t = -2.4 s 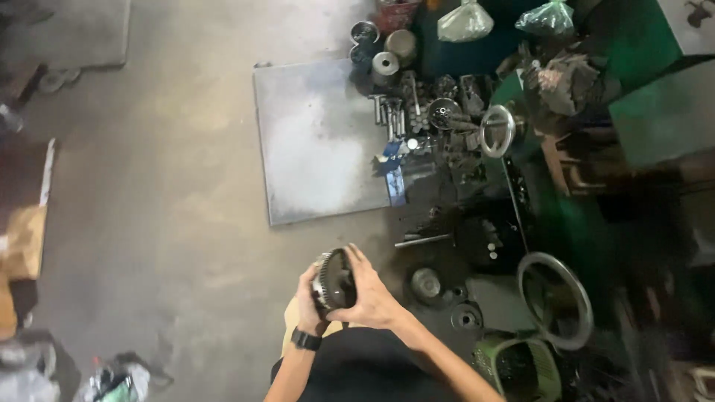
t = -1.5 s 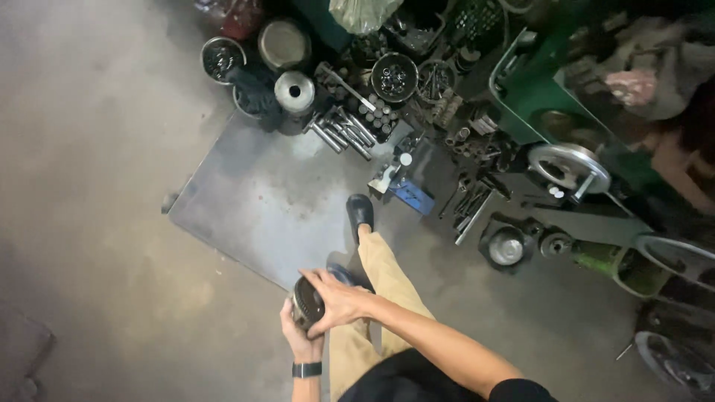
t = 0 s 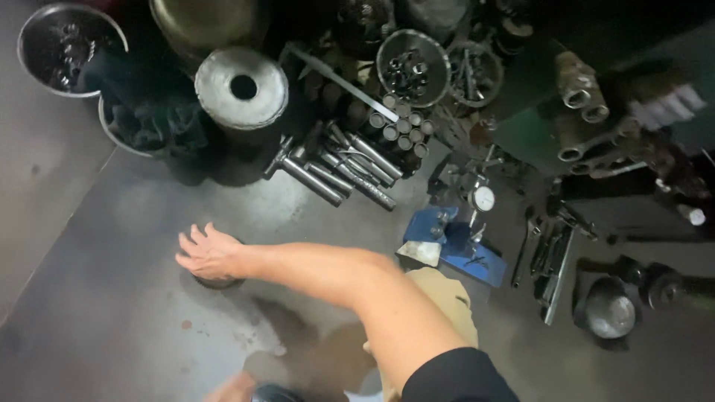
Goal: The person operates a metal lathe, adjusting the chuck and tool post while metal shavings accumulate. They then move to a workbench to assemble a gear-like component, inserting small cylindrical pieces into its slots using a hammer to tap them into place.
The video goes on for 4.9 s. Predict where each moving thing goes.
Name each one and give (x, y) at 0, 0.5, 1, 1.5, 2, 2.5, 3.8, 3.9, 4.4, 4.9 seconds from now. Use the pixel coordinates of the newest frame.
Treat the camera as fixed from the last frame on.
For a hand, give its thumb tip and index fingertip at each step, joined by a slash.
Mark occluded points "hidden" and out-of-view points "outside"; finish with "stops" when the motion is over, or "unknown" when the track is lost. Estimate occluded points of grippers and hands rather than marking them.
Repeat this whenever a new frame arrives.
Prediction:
dark toothed clutch gear: (219, 271) (254, 243) stops
thin metal punch: hidden hidden hidden hidden hidden (481, 79) (437, 21) (423, 37) (312, 120) (285, 219)
right hand: (212, 270)/(181, 254) (355, 165)/(348, 155) (481, 81)/(480, 77) (484, 87)/(487, 89) (481, 88)/(484, 90) (479, 99)/(479, 93) (441, 28)/(432, 32) (429, 40)/(417, 45) (319, 123)/(310, 129) (292, 225)/(287, 223)

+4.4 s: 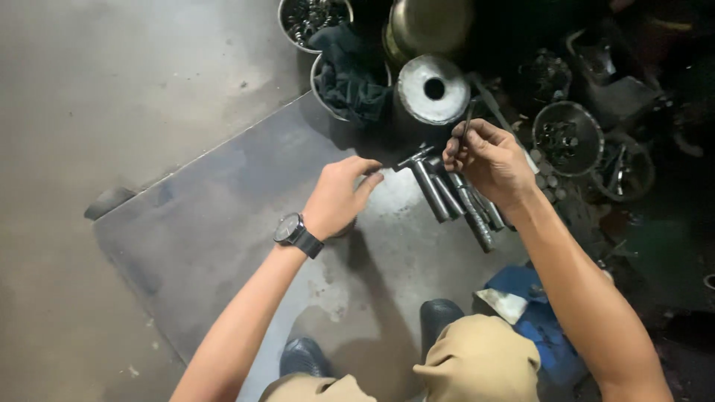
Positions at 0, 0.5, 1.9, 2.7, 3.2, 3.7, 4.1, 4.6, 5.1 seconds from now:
thin metal punch: (466, 125) (384, 202) (355, 225) (315, 214) (321, 214) hidden hidden hidden hidden
steel hammer: (426, 183) (426, 183) (413, 185) (407, 245) (400, 238) (361, 222) (362, 226) (358, 227) (360, 220)
left hand: (381, 176)/(380, 165) (382, 201)/(385, 193) (345, 234)/(347, 223) (317, 220)/(314, 217) (323, 215)/(319, 210) (331, 236)/(333, 214) (332, 232)/(335, 215) (336, 223)/(336, 214) (335, 227)/(334, 213)
right hand: (470, 130)/(460, 132) (384, 211)/(380, 208) (425, 204)/(432, 191) (394, 250)/(401, 251) (387, 248)/(391, 245) (360, 233)/(355, 212) (362, 234)/(355, 207) (357, 236)/(351, 211) (359, 229)/(355, 206)

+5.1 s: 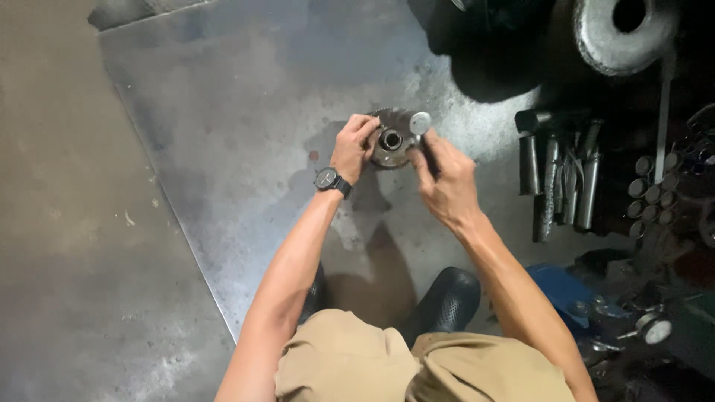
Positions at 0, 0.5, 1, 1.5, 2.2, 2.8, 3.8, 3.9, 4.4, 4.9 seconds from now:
steel hammer: (420, 141) (428, 141) (414, 143) (413, 138) (400, 133) (395, 133) (471, 146) (469, 146) (460, 146) (454, 154)
left hand: (376, 133)/(382, 115) (383, 128)/(387, 117) (377, 133)/(384, 117) (372, 132)/(380, 115) (372, 125)/(376, 109) (369, 124)/(375, 108) (397, 129)/(412, 114) (396, 128)/(412, 115) (400, 129)/(410, 120) (399, 130)/(412, 121)
right hand: (412, 153)/(422, 120) (419, 156)/(432, 117) (415, 155)/(423, 118) (409, 155)/(420, 118) (399, 147)/(405, 113) (399, 147)/(406, 110) (461, 163)/(468, 140) (457, 162)/(467, 138) (447, 164)/(462, 139) (446, 165)/(463, 138)

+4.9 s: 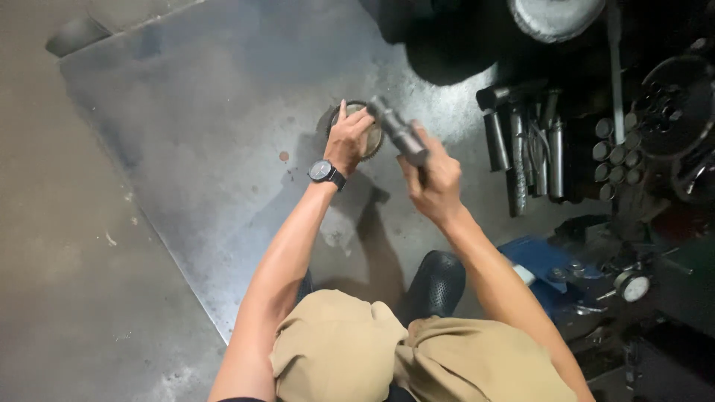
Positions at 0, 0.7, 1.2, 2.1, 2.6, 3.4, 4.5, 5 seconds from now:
steel hammer: (406, 141) (415, 136) (402, 132) (409, 137) (426, 133) (420, 131) (382, 148) (366, 162)
left hand: (363, 128)/(374, 118) (369, 122)/(378, 113) (368, 129)/(383, 116) (371, 133)/(382, 119) (368, 139)/(379, 122) (367, 134)/(376, 122) (333, 156)/(344, 140) (338, 152)/(345, 142)
right hand: (401, 153)/(411, 125) (405, 145)/(412, 122) (405, 146)/(412, 120) (404, 152)/(412, 119) (416, 149)/(423, 128) (413, 147)/(421, 124) (379, 168)/(382, 143) (367, 181)/(368, 146)

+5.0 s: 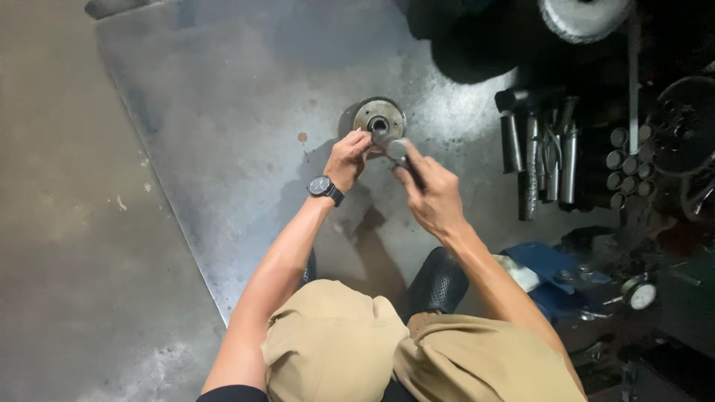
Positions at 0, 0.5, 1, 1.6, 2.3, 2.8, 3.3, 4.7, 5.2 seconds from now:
thin metal punch: hidden hidden hidden hidden hidden hidden hidden (375, 145) (495, 157)
steel hammer: (400, 154) (407, 150) (400, 158) (403, 151) (412, 149) (399, 157) (401, 152) (442, 136) (438, 131)
left hand: (366, 147)/(374, 137) (366, 147)/(374, 140) (366, 149)/(374, 143) (369, 147)/(372, 142) (368, 152)/(379, 140) (369, 148)/(376, 141) (366, 152)/(374, 141) (376, 144)/(376, 130) (487, 167)/(532, 132)
right hand: (397, 173)/(404, 139) (405, 170)/(412, 143) (406, 174)/(413, 145) (401, 174)/(410, 142) (407, 168)/(415, 145) (405, 174)/(411, 140) (399, 170)/(406, 137) (451, 157)/(460, 128) (488, 171)/(482, 165)

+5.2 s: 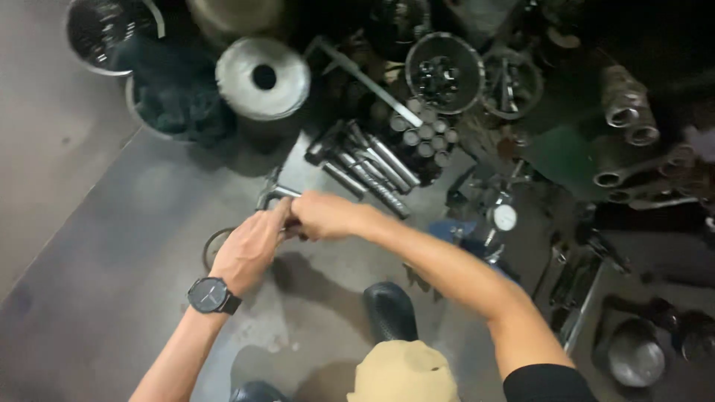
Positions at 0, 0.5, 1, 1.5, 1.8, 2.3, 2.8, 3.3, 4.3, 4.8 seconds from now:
dark toothed clutch gear: (221, 248) (221, 248) (221, 248) (221, 248) (215, 273) (238, 273) (249, 268) (261, 261) (264, 264) (259, 267)
silver slotted clutch basket: hidden hidden hidden hidden hidden (196, 306) (191, 300) (132, 307) (128, 307) (127, 319)
thin metal punch: (287, 223) (490, 67) hidden hidden hidden hidden hidden hidden hidden hidden
left hand: (284, 236)/(283, 197) (283, 149)/(254, 101) (285, 164)/(254, 117) (161, 230)/(157, 211) (139, 323)/(126, 311) (223, 317)/(187, 263) (209, 298)/(188, 264) (103, 307)/(134, 280) (154, 296)/(120, 284) (265, 303)/(210, 261)
right hand: (295, 233)/(293, 229) (489, 82)/(489, 82) (497, 61)/(510, 58) (224, 231)/(214, 200) (219, 306)/(179, 259) (213, 292)/(203, 267) (237, 265)/(226, 262) (258, 238)/(231, 254) (260, 238)/(230, 260) (260, 237)/(234, 256)

